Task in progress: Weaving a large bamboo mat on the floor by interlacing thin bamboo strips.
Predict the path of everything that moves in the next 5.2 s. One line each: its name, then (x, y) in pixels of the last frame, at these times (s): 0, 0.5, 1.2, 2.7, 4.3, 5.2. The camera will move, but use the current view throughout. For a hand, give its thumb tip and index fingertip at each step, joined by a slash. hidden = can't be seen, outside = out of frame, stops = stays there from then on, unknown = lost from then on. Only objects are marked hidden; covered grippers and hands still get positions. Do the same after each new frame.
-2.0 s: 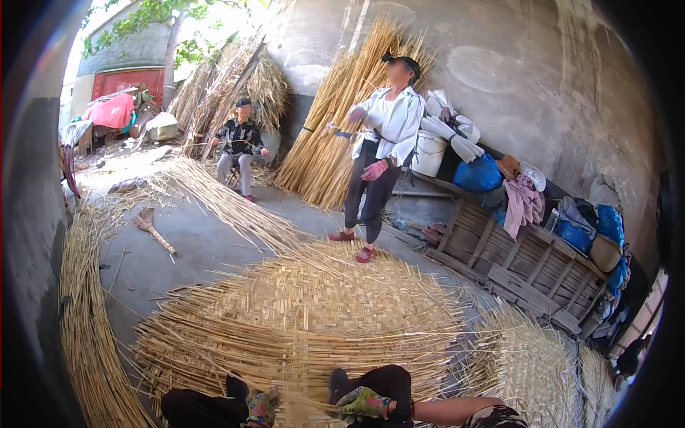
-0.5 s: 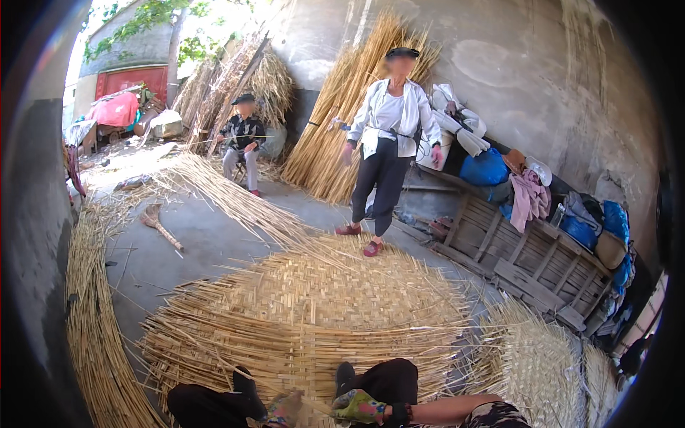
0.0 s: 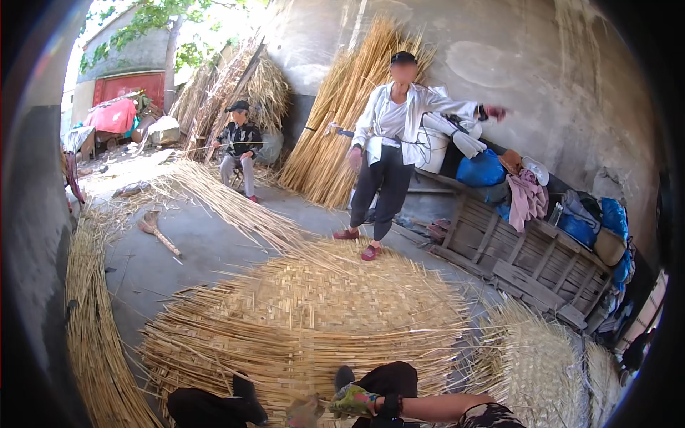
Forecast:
thin bamboo strip: (324, 403) (334, 415) (321, 420) (315, 418) (307, 415) (308, 399)
left hand: (310, 410)/(311, 401) (306, 408)/(310, 400) (292, 413)/(305, 407) unknown
right hand: (330, 406)/(330, 411) (330, 410)/(318, 416) (323, 413)/(318, 420) (330, 425)/outside (355, 420)/(351, 424) (356, 412)/(347, 416)

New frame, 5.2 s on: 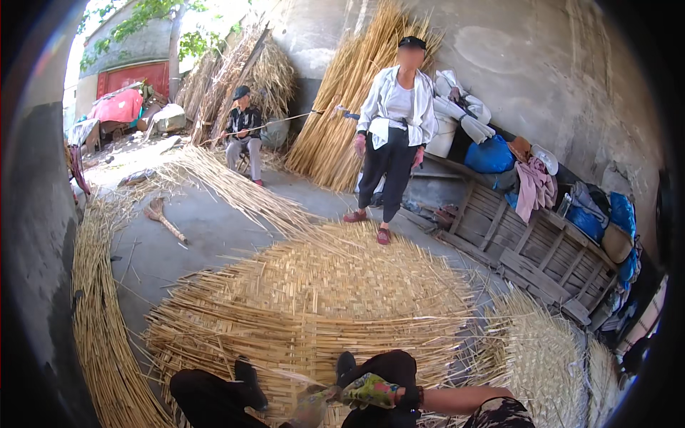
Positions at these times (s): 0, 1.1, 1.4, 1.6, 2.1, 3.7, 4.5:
thin bamboo strip: (310, 383) (276, 205) (272, 253) (273, 269) (282, 270) (305, 319) (309, 320)
left hand: (325, 391)/(331, 388) (210, 198)/(223, 190) (228, 235)/(236, 234) (263, 260)/(267, 264) (307, 315)/(302, 311) (298, 310)/(295, 310) (296, 316)/(291, 318)
right hand: (357, 399)/(347, 403) (374, 203)/(371, 201) (343, 262)/(342, 264) (338, 294)/(340, 300) (320, 281)/(321, 284) (337, 323)/(339, 319) (337, 322)/(341, 319)

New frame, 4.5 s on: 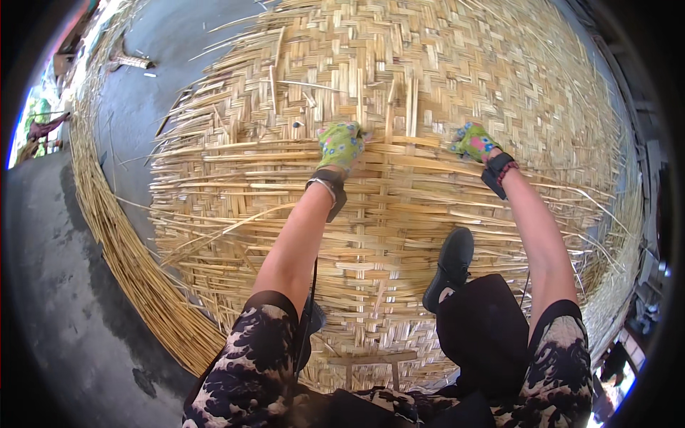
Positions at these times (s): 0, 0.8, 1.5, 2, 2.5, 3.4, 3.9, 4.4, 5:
thin bamboo strip: (396, 140) (425, 143) (445, 143) hidden hidden hidden hidden hidden hidden
thin bamboo strip: hidden hidden hidden hidden hidden hidden (223, 336) (194, 354) hidden
left hand: (369, 135)/(359, 136) (398, 157)/(396, 135) (390, 158)/(388, 138) (276, 110)/(277, 85) (171, 358)/(170, 356) (267, 342)/(270, 339) (246, 352)/(235, 348) (206, 367)/(209, 362) unknown
right hand: (449, 148)/(456, 141) (490, 169)/(492, 161) (625, 200)/(627, 188) (494, 300)/(489, 284) (479, 338)/(477, 317) (528, 279)/(527, 267) (510, 275)/(508, 267) (488, 310)/(490, 294) unknown

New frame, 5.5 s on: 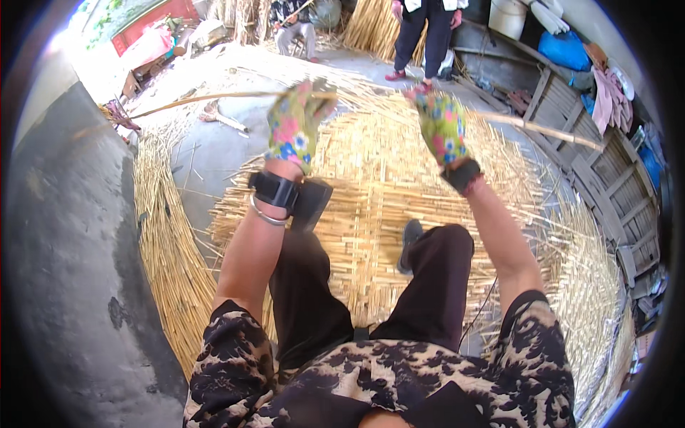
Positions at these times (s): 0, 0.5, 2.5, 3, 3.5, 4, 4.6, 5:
thin bamboo strip: (348, 96) (359, 144) (349, 134) (330, 112) (334, 116) (319, 116) (311, 122) (306, 129)
left hand: (304, 87)/(312, 83) (364, 146)/(366, 141) (381, 155)/(383, 150) (380, 144)/(384, 142) (382, 150)/(382, 148) (382, 164)/(382, 158) (382, 162)/(384, 154) (361, 143)/(362, 137)
right hand: (420, 107)/(408, 94) (395, 163)/(390, 162) (398, 162)/(393, 168) (393, 151)/(392, 156) (395, 154)/(395, 163) (400, 165)/(394, 172) (383, 161)/(380, 162) (378, 158)/(378, 162)

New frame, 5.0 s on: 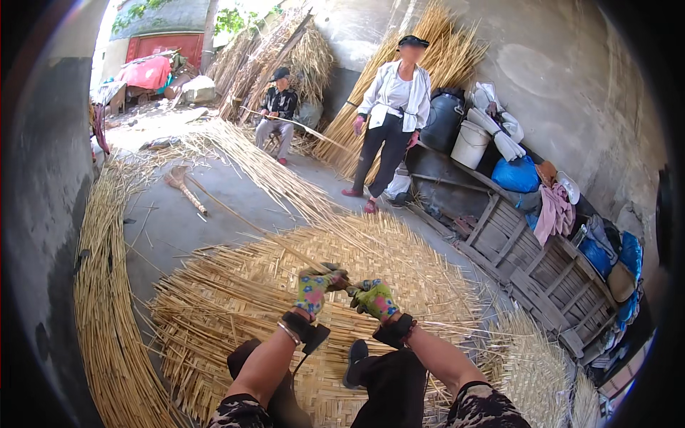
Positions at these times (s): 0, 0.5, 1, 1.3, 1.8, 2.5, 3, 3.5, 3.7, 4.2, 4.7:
thin bamboo strip: (289, 249) (295, 248) (290, 251) (294, 251) (304, 261) (304, 244) (295, 245) (296, 253) (289, 265) (342, 238) (346, 244)
left hand: (340, 275)/(340, 269) (327, 268)/(323, 257) (331, 276)/(330, 270) (326, 272)/(324, 266) (322, 270)/(321, 268) (341, 280)/(338, 277) (339, 273)/(336, 268) (301, 249)/(299, 244) (271, 237)/(270, 232) (361, 257)/(358, 255) (352, 224)/(347, 225)
right hand: (352, 290)/(350, 293) (364, 302)/(363, 307) (360, 305)/(363, 308) (361, 309)/(360, 312) (371, 312)/(373, 312) (347, 290)/(347, 292) (344, 291)/(338, 294) (362, 300)/(355, 303) (365, 309)/(358, 313) (373, 288)/(365, 285) (399, 306)/(398, 304)

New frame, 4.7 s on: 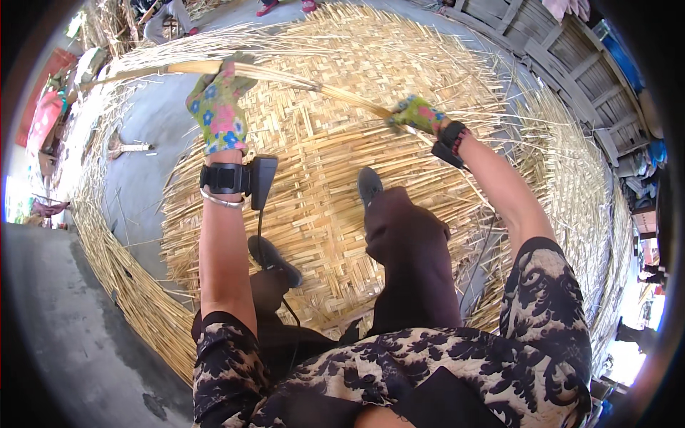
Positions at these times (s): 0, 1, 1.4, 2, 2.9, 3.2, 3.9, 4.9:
thin bamboo strip: (273, 76) (335, 129) (315, 141) (314, 142) (312, 144) (299, 152) hidden hidden
left hand: (243, 57)/(242, 60) (323, 141)/(320, 133) (298, 137)/(291, 134) (306, 121)/(311, 123) (289, 146)/(287, 145) (297, 158)/(280, 155) (326, 168)/(309, 161) unknown
right hand: (403, 115)/(401, 112) (356, 108)/(353, 104) (329, 120)/(329, 120) (324, 121)/(321, 121) (336, 133)/(336, 132) (310, 149)/(316, 140) (324, 131)/(322, 129) (384, 231)/(385, 221)

